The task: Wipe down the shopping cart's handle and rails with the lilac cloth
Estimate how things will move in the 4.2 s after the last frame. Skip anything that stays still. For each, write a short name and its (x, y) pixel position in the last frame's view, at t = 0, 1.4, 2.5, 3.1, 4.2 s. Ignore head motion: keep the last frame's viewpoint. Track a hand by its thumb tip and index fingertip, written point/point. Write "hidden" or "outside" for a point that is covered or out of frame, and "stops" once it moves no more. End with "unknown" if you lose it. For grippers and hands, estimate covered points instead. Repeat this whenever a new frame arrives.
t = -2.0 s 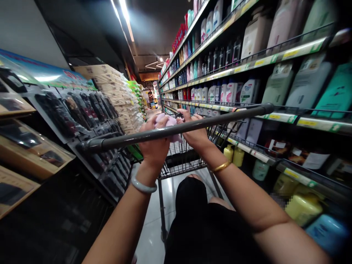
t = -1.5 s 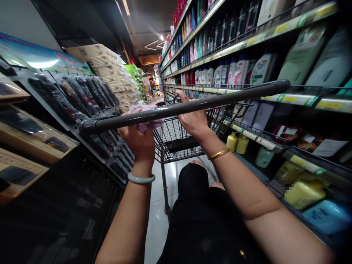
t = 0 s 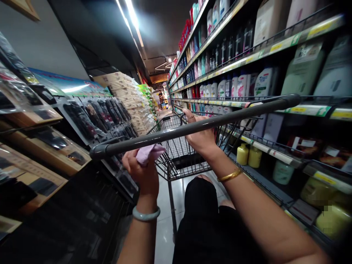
lilac cloth: (149, 153) (188, 155) (184, 165) (165, 167) (158, 175)
dark wire shopping cart: (184, 149) (189, 148) (184, 149) (179, 154) (178, 151)
left hand: (154, 151)/(143, 147) (186, 157)/(190, 148) (180, 165)/(185, 159) (164, 168)/(162, 162) (158, 176)/(157, 171)
right hand: (186, 126)/(183, 109) (189, 128)/(188, 109) (190, 128)/(189, 109) stops

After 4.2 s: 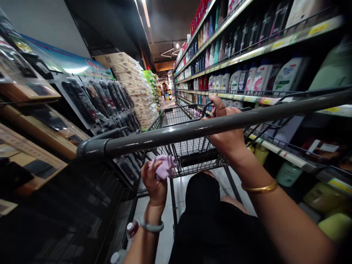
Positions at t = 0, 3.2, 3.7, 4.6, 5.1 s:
lilac cloth: (163, 167) (126, 115) (175, 106) (203, 90) (214, 100)
dark wire shopping cart: (188, 144) (189, 142) (183, 133) (190, 110) (194, 100)
left hand: (164, 168)/(162, 163) (134, 117)/(135, 119) (172, 107)/(173, 103) (203, 86)/(203, 84) (214, 100)/(214, 90)
right hand: (205, 120)/(210, 97) (196, 97)/(205, 111) (215, 90)/(215, 101) (227, 87)/(212, 95) (243, 84)/(224, 89)

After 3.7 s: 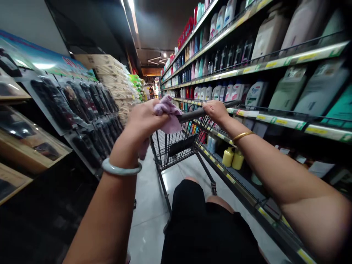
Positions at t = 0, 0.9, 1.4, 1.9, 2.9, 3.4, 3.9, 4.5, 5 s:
lilac cloth: (167, 114) (192, 101) (201, 111) (214, 112) (220, 129) (220, 134) (214, 137) (207, 134) (207, 136)
dark wire shopping cart: (173, 139) (181, 119) (185, 110) (188, 115) (198, 123) (193, 127) (189, 128) (181, 130) (181, 129)
left hand: (165, 115)/(165, 112) (192, 98)/(192, 96) (201, 110)/(201, 102) (211, 115)/(213, 106) (220, 131)/(221, 124) (218, 135)/(219, 130) (213, 139)/(213, 133) (207, 136)/(204, 131) unknown
right hand: (202, 102)/(202, 111) (212, 100)/(200, 106) (224, 100)/(209, 102) (234, 110)/(235, 100) (240, 118)/(225, 113) (242, 118)/(226, 112) (237, 118)/(227, 112) (228, 123)/(222, 117) (226, 123)/(218, 121)

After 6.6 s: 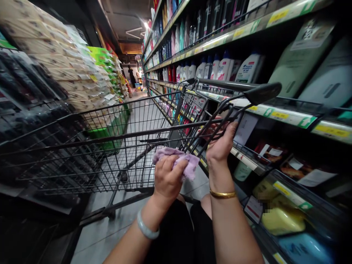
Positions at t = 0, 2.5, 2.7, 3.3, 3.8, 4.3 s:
lilac cloth: (180, 161) (162, 120) (140, 144) (158, 137) (157, 138) (162, 137)
dark wire shopping cart: (129, 147) (130, 151) (125, 149) (126, 148) (122, 150) (126, 151)
left hand: (180, 164)/(187, 160) (113, 127)/(120, 126) (125, 121)/(123, 133) (128, 121)/(125, 141) (140, 117)/(135, 131) (160, 117)/(153, 128)
right hand: (236, 122)/(216, 118) (163, 145)/(150, 132) (144, 154)/(136, 147) (163, 141)/(156, 133) (163, 142)/(157, 135) (169, 143)/(164, 133)

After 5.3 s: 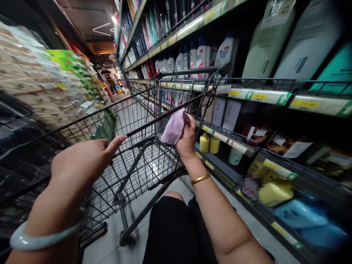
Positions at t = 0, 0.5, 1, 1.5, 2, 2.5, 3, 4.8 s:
lilac cloth: (174, 127) (170, 122) (180, 133) (171, 140) (173, 146) (166, 145) (156, 143) (155, 154)
dark wire shopping cart: (121, 153) (119, 156) (117, 159) (114, 162) (115, 157) (119, 156) (116, 161) (106, 158)
right hand: (175, 127)/(177, 117) (155, 129)/(171, 118) (177, 131)/(179, 127) (170, 138)/(173, 134) (174, 141)/(175, 138) (165, 143)/(167, 140) (152, 146)/(156, 137) (157, 147)/(158, 148)

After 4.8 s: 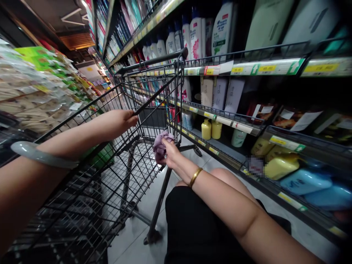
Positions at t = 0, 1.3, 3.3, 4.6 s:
lilac cloth: (161, 146) (140, 132) (152, 138) (145, 135)
dark wire shopping cart: (113, 155) hidden (119, 151) (119, 147)
right hand: (162, 138)/(163, 140) (146, 140)/(140, 129) (154, 142)/(151, 132) (148, 138)/(146, 127)

